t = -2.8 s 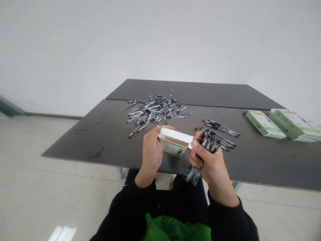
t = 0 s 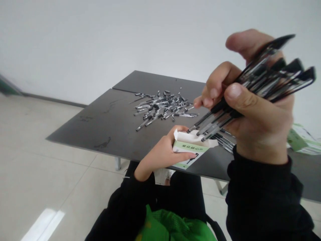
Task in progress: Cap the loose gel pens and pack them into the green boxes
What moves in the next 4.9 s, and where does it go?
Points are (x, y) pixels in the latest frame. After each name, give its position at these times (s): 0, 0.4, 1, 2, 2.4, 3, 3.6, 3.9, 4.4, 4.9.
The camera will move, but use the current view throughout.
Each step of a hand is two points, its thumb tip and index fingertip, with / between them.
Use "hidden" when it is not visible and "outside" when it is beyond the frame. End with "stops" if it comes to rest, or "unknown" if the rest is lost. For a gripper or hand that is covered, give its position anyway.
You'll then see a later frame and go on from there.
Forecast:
green and white pen box: (191, 150) (190, 149) (190, 149) (188, 146) (187, 145) (184, 145) (185, 142) (185, 140) (182, 142) (186, 139)
large bunch of black gel pens: (248, 90) (236, 88) (217, 98) (205, 108) (203, 115) (210, 126) (246, 115) (230, 118) hidden hidden
left hand: (194, 156)/(188, 132) (195, 156)/(190, 131) (195, 156)/(189, 134) (193, 153)/(186, 130) (192, 153)/(184, 128) (192, 152)/(183, 126) (188, 150)/(181, 126) (188, 150)/(182, 127) (190, 151)/(181, 127) (189, 147)/(181, 125)
right hand: (219, 91)/(232, 39) (227, 68)/(224, 58) (202, 80)/(208, 70) (179, 94)/(185, 92) (178, 107)/(187, 107) (182, 128)/(187, 129) (236, 83)/(218, 102) (220, 85)/(208, 97) (183, 134)/(189, 103) (222, 138)/(223, 136)

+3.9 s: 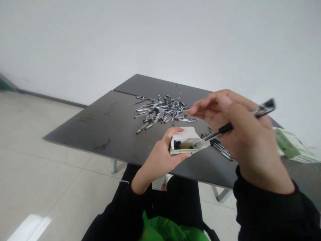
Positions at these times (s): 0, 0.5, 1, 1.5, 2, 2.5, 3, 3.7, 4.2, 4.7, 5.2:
right hand: (223, 95)/(211, 106) (184, 139)/(192, 109) (220, 144)/(221, 142) (215, 146)/(213, 147) (263, 122)/(259, 121) (210, 120)/(205, 122) (208, 119)/(204, 119) (217, 108)/(222, 101) (205, 113)/(203, 114) (205, 126)/(202, 113) (232, 129)/(228, 127)

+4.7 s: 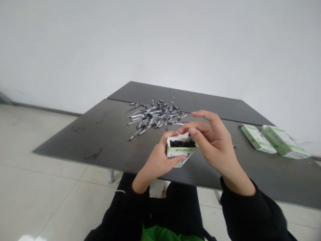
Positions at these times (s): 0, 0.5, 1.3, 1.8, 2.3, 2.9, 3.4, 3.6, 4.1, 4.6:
small bunch of black gel pens: (216, 136) (216, 136) (214, 137) (214, 141) hidden (209, 135) hidden (223, 110) (199, 118) (184, 130)
right hand: (190, 130)/(186, 117) (223, 129)/(220, 128) (214, 140)/(215, 140) (210, 139)/(213, 143) (224, 122)/(218, 123) (197, 135)/(194, 133) (236, 101)/(232, 108) (210, 103)/(217, 97) (190, 117)/(189, 131) (175, 136)/(174, 138)

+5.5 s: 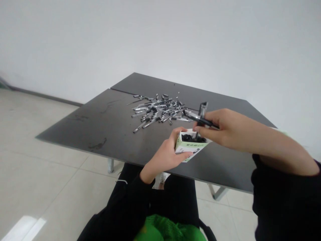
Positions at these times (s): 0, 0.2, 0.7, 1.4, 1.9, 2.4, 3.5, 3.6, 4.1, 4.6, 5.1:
small bunch of black gel pens: (202, 119) (207, 130) (210, 140) (247, 109) (203, 135) hidden hidden hidden hidden hidden hidden
left hand: (190, 154)/(185, 131) (190, 153)/(185, 131) (189, 153)/(184, 131) (190, 155)/(184, 132) (190, 155)/(184, 131) (187, 149)/(182, 124) (179, 137)/(182, 129) (185, 140)/(178, 124) (196, 149)/(175, 123) (196, 152)/(178, 127) (195, 150)/(183, 128)
right hand: (191, 130)/(205, 137) (198, 137)/(203, 139) (205, 140)/(196, 141) (216, 106)/(216, 127) (198, 125)/(201, 125) (202, 143)/(199, 130) (194, 129)/(188, 124) (194, 131)/(187, 126) (191, 134)/(184, 131) (194, 139)/(181, 132) (191, 147)/(182, 134)

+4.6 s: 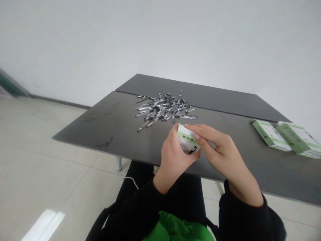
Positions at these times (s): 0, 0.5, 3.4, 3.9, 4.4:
green and white pen box: (189, 139) (189, 139) (233, 99) stops
right hand: (194, 135)/(182, 128) (193, 144)/(182, 131) (185, 96)/(187, 94) (194, 102)/(189, 102) (166, 112)/(168, 112)

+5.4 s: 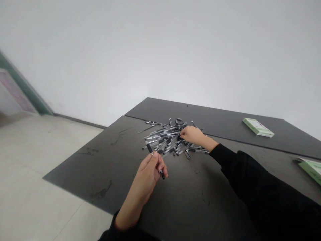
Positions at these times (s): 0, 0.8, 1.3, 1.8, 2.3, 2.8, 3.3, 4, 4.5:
clear pen barrel with black grip: (156, 161) (176, 187) (212, 213) (215, 220) (217, 222) (220, 226) (204, 195) (200, 192) (203, 197)
thin black ink refill: hidden (194, 163) outside outside outside (304, 218) (212, 181) (211, 182) (215, 187)
small silver pen tip: hidden hidden hidden hidden hidden hidden hidden (223, 182) (223, 188)
left hand: (162, 150)/(160, 163) (195, 179)/(190, 192) (218, 214)/(223, 225) (221, 220)/(225, 236) (222, 222)/(225, 240) (227, 226)/outside (211, 194)/(210, 208) (205, 193)/(204, 206) (208, 197)/(206, 211)
right hand: (182, 136)/(181, 137) (219, 169)/(211, 161) outside/(310, 218) outside/(309, 220) outside/(312, 223) (309, 206)/(282, 219) (235, 191)/(216, 184) (224, 184)/(214, 178) (224, 191)/(223, 186)

